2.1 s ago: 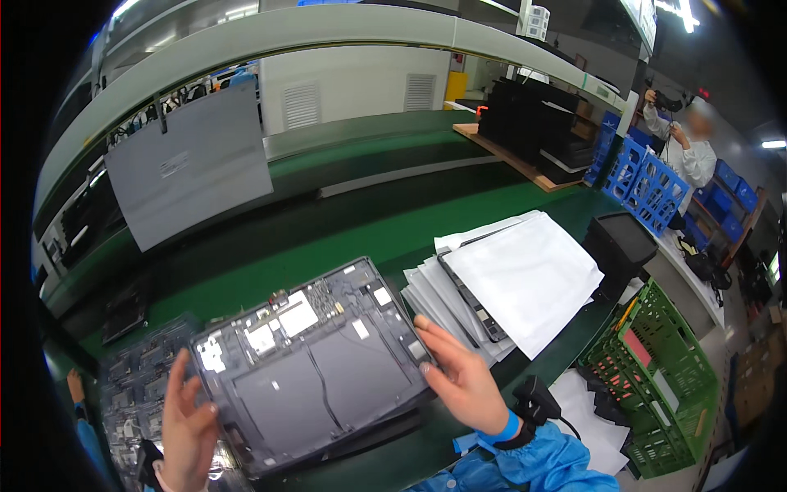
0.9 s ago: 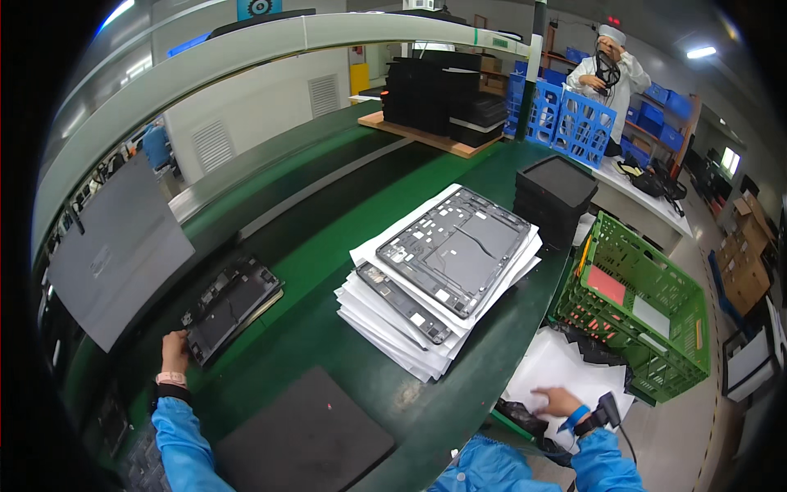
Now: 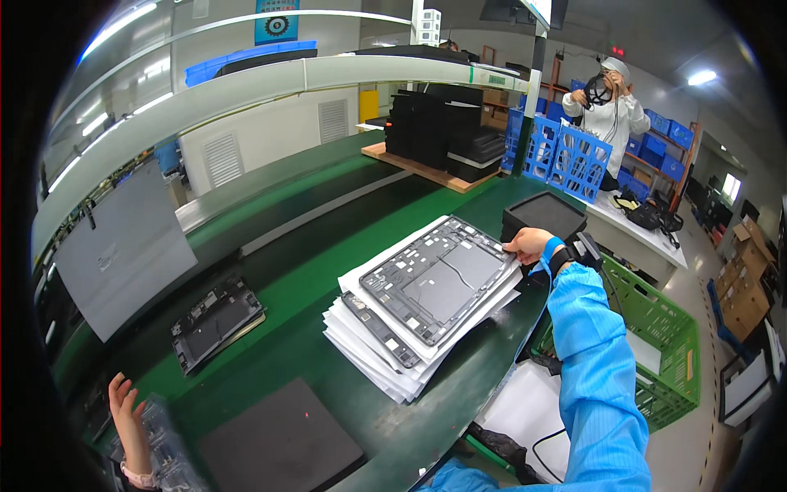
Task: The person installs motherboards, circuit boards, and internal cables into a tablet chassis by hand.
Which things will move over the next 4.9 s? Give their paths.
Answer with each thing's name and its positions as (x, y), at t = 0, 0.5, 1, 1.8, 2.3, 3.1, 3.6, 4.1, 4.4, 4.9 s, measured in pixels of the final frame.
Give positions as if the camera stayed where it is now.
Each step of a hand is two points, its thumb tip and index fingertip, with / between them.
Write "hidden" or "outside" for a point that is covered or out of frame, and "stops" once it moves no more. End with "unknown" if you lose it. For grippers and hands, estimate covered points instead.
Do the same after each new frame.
gray tablet chassis: (439, 278) (436, 272) (280, 392) (266, 461) stops
clear plastic tray: (166, 453) (166, 453) (166, 453) outside outside hidden hidden hidden hidden hidden
left hand: (127, 393)/(119, 372) (135, 406)/(128, 388) (140, 456)/(129, 438) outside unknown
right hand: (501, 246)/(512, 257) (509, 228)/(499, 234) (397, 363)/(378, 358) (370, 430)/(368, 427) (373, 413)/(374, 413) (378, 381)/(374, 389) (374, 368)/(373, 374) (380, 356)/(374, 356) (378, 356)/(378, 362) (373, 407)/(362, 402)

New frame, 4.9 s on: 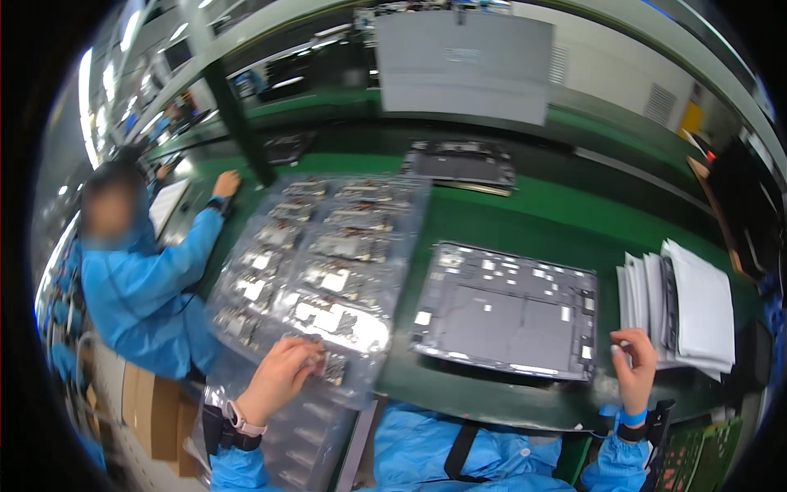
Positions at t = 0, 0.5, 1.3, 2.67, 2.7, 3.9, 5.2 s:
motherboard with metal shields: (314, 360) (306, 355) (520, 284) (546, 314) (546, 314) (512, 344) (537, 283)
left hand: (311, 368)/(316, 356) (304, 366)/(310, 342) (534, 282)/(547, 264) (552, 323)/(564, 268) (551, 323)/(564, 268) (528, 349)/(566, 312) (555, 291)/(569, 250)
right hand: (617, 349)/(616, 338) (565, 393)/(563, 385) (590, 331)/(592, 318) (579, 327)/(585, 321) (579, 326)/(586, 320) (591, 334)/(585, 324) (582, 296)/(578, 292)

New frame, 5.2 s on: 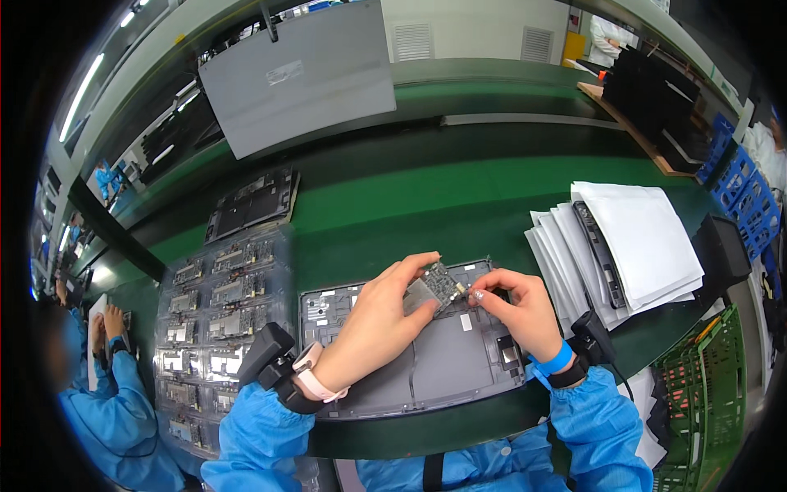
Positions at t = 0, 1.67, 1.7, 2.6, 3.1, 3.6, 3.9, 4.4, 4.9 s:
gray tablet chassis: (412, 342) (412, 342) (412, 342) (412, 342) (412, 342) (407, 342) (406, 319) (405, 174) (381, 173)
white separator sheet: (639, 244) (639, 244) (639, 244) (639, 244) (639, 244) (639, 244) (639, 244) (643, 240) (674, 362)
motherboard with metal shields: (422, 299) (444, 310) (443, 310) (441, 308) (409, 297) (397, 304) (399, 273) (403, 159) (382, 152)
left hand: (437, 308)/(438, 255) (451, 309)/(443, 264) (451, 308)/(444, 263) (444, 307)/(442, 264) (410, 293)/(427, 246) (303, 390)/(291, 338) (294, 358)/(268, 292) (332, 178)/(311, 166) (329, 186)/(323, 176)
right hand: (478, 296)/(472, 292) (488, 298)/(490, 299) (488, 298)/(490, 298) (482, 298)/(487, 291) (472, 365)/(474, 337) (517, 371)/(519, 335) (533, 336)/(525, 307) (631, 314)/(639, 277) (642, 411)/(638, 407)

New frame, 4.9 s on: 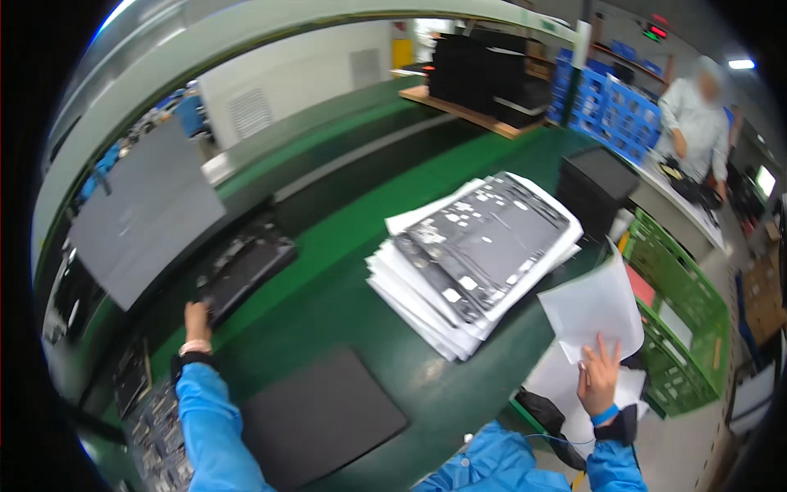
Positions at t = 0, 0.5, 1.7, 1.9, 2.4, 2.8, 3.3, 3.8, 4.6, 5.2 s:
gray tablet chassis: (246, 268) (217, 286) stops
gray tablet chassis: (483, 246) (483, 246) (432, 209) (353, 323) (325, 407) (316, 416) stops
white separator sheet: (594, 310) (571, 383) hidden hidden hidden hidden hidden hidden hidden hidden
motherboard with metal shields: (237, 251) (213, 267) stops
motherboard with metal shields: hidden hidden outside outside outside outside outside (299, 423) (324, 413) (325, 412)
left hand: (209, 301)/(201, 292) (153, 270)/(145, 260) (170, 460)/(164, 448) (187, 471)/(181, 459) outside outside outside (276, 426)/(244, 380) (302, 423)/(276, 391) (302, 423)/(277, 388)
right hand: (588, 366)/(581, 365) (585, 297)/(582, 296) (555, 215)/(535, 210) (467, 298)/(453, 282) (416, 389)/(406, 375) (377, 432)/(372, 429) (344, 412)/(336, 407) (330, 411)/(327, 407) (330, 406)/(328, 402) (331, 404)/(331, 402)

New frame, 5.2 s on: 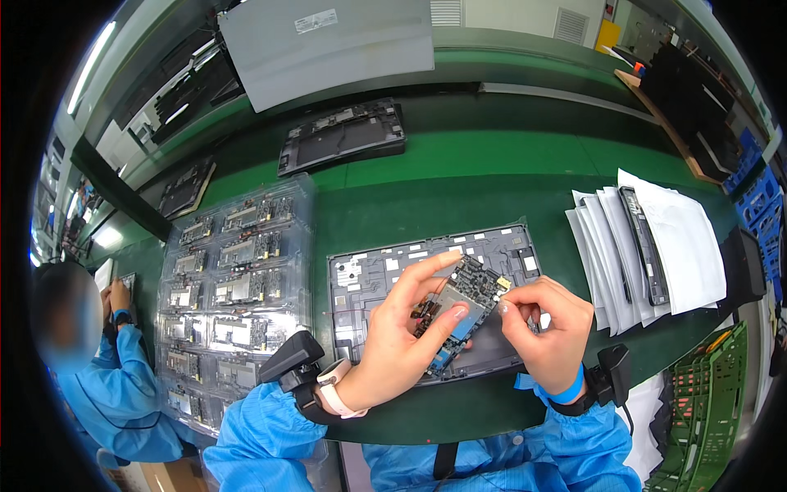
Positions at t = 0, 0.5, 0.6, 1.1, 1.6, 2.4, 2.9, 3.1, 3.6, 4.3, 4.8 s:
motherboard with metal shields: (461, 310) (460, 310) (462, 310) (420, 354) (426, 331) (485, 261) (490, 272) (492, 272) (495, 275) (499, 277) (447, 255)
left hand: (460, 311)/(454, 257) (462, 310)/(461, 268) (462, 311)/(461, 270) (434, 352)/(460, 291) (438, 331)/(454, 266) (501, 274)/(498, 270) (499, 261)/(499, 219) (498, 263)/(497, 221) (504, 268)/(498, 222) (508, 273)/(504, 226) (445, 252)/(463, 226)
right hand: (504, 305)/(509, 303) (510, 301)/(513, 294) (510, 302)/(513, 295) (550, 298)/(538, 282) (527, 281)/(524, 277) (515, 276)/(517, 275) (535, 263)/(533, 258) (533, 264)/(530, 260) (534, 264)/(533, 260) (537, 261)/(534, 258) (525, 285)/(527, 258)

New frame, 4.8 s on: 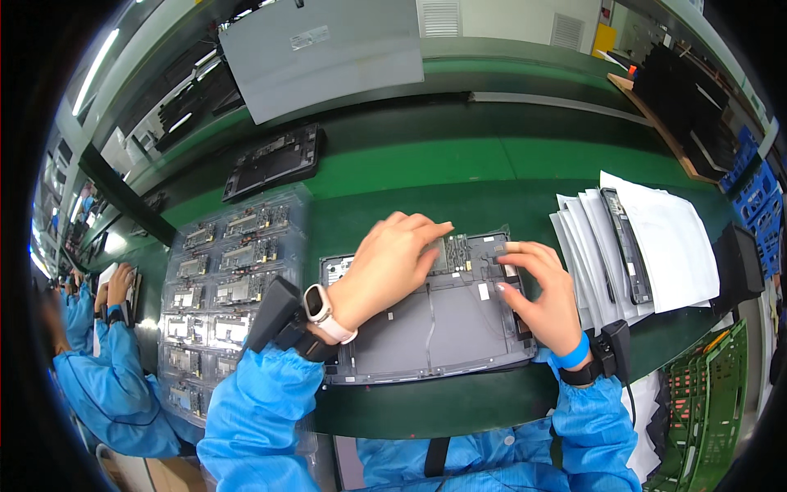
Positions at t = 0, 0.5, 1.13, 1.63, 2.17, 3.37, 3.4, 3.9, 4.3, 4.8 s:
gray tablet chassis: (427, 310) (427, 304) (451, 152) (429, 135) (407, 135) stops
gray tablet chassis: hidden hidden (632, 230) (632, 230) (632, 230) (645, 245) (644, 244) (636, 208) (445, 301) (439, 304)
white separator sheet: (664, 242) (664, 242) (664, 242) (674, 270) (620, 425) (620, 425) (620, 425) (620, 425) hidden hidden
motherboard with metal shields: (430, 257) (424, 259) (450, 130) (425, 117) (403, 118) stops
left hand: (429, 255)/(447, 229) (336, 344)/(314, 294) (370, 161)/(356, 143) (369, 142)/(364, 136) (337, 115)/(328, 110) (240, 219)/(252, 182) (237, 221)/(249, 184) (206, 250)/(209, 219) (224, 286)/(224, 274) (246, 346)/(254, 325)
right hand: (507, 286)/(508, 260) (531, 328)/(528, 299) (667, 319)/(677, 271) (662, 348)/(660, 329) (601, 426)/(597, 424) (693, 256)/(693, 261) (694, 254)/(694, 260) (704, 243)/(691, 233) (567, 303)/(559, 303) (571, 319)/(558, 308)

